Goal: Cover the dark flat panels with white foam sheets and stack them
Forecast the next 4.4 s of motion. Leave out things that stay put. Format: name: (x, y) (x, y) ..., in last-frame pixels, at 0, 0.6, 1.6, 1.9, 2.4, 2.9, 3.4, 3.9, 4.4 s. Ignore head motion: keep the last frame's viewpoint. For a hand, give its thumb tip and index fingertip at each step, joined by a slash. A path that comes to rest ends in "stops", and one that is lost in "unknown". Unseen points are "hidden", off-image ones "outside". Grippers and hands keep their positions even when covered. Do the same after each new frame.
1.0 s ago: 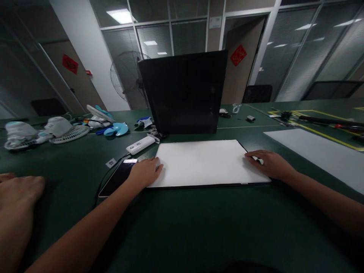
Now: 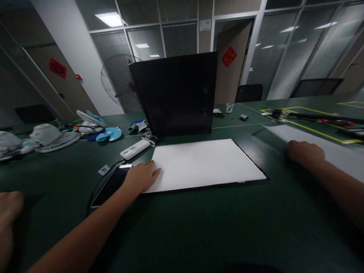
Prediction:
white foam sheet: (318, 148) (247, 148) (220, 160) (212, 161) (209, 162) (204, 162) stops
left hand: (160, 168)/(154, 166) (160, 168)/(153, 164) (162, 167)/(155, 165) (163, 168)/(155, 165) (163, 169)/(153, 162) (155, 168)/(153, 165) (151, 168)/(152, 162) (155, 168)/(155, 162) (155, 168)/(155, 163)
right hand: (289, 148)/(291, 149) (245, 165)/(235, 159) (235, 184)/(220, 176) (248, 151)/(252, 143) (250, 148)/(249, 146) (246, 152)/(243, 149) (243, 155)/(240, 149) (243, 155)/(241, 149) (253, 149)/(245, 147)

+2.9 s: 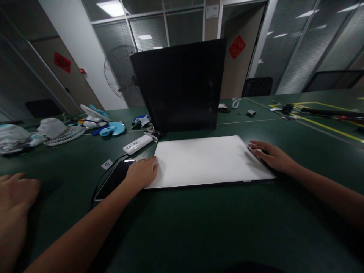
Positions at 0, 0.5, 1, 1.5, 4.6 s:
dark flat panel: (204, 162) (204, 162) (204, 162) (204, 162) (314, 161)
white foam sheet: (207, 160) (205, 160) (203, 161) (204, 160) (314, 153)
left hand: (156, 165)/(155, 161) (153, 164)/(154, 158) (157, 164)/(157, 158) (157, 164)/(157, 159) (291, 165)/(289, 166)
right hand: (252, 151)/(248, 147) (249, 154)/(246, 147) (249, 154)/(246, 147) (260, 148)/(252, 145) unknown

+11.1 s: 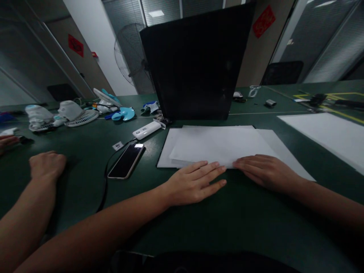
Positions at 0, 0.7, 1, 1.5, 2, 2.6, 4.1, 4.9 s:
white foam sheet: (233, 148) (215, 146) stops
white foam sheet: (333, 134) (333, 134) (333, 134) (333, 134) (333, 134) (333, 133) (319, 117) (232, 146)
left hand: (208, 186)/(223, 183) (192, 168)/(200, 163) (191, 171)/(198, 165) (193, 169)/(199, 166) (193, 170)/(199, 165) (194, 170)/(199, 165) (193, 170)/(200, 165) (204, 177)/(204, 177)
right hand: (247, 171)/(234, 166) (252, 170)/(238, 165) (253, 170)/(239, 167) (252, 170)/(240, 167) (274, 144)/(271, 136) (308, 139)/(320, 139) (329, 131)/(331, 127) (253, 166)/(235, 157)

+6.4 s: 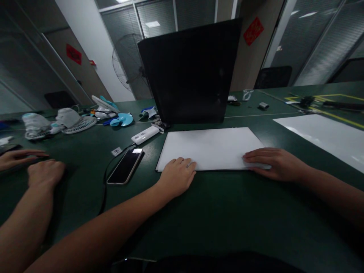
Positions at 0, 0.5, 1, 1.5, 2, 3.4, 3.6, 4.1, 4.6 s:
glossy white sheet: (328, 136) (328, 136) (328, 136) (328, 136) (329, 134) (323, 135) (320, 132) (261, 125) (232, 153)
left hand: (195, 172)/(195, 164) (194, 171)/(194, 162) (194, 170)/(193, 161) (194, 170)/(194, 163) (194, 170)/(194, 162) (194, 170)/(194, 163) (194, 170)/(194, 163) (195, 171)/(198, 162) (204, 187)/(211, 178)
right hand: (255, 169)/(244, 162) (256, 170)/(244, 163) (255, 170)/(243, 163) (266, 153)/(259, 145) (294, 138)/(309, 139) (304, 140)/(313, 141) (311, 136)/(314, 134) (276, 140)/(277, 127) (244, 179)/(230, 167)

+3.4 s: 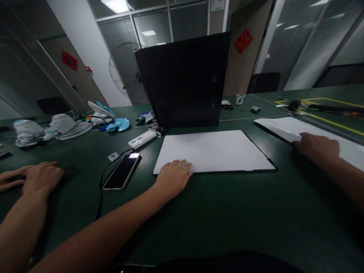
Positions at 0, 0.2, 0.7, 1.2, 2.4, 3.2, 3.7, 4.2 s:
glossy white sheet: (310, 135) (307, 132) (252, 127) (225, 154) (204, 151) stops
left hand: (191, 173)/(191, 165) (191, 172)/(191, 165) (192, 173)/(194, 164) (201, 188)/(208, 179) (184, 173)/(185, 169) (190, 173)/(189, 165) (189, 172)/(189, 165) (191, 173)/(190, 162)
right hand: (294, 140)/(302, 141) (299, 137)/(302, 135) (267, 141)/(266, 129) (239, 179)/(225, 168) (245, 169)/(235, 165) (244, 170)/(234, 165) (244, 170)/(233, 166) (245, 167)/(236, 162)

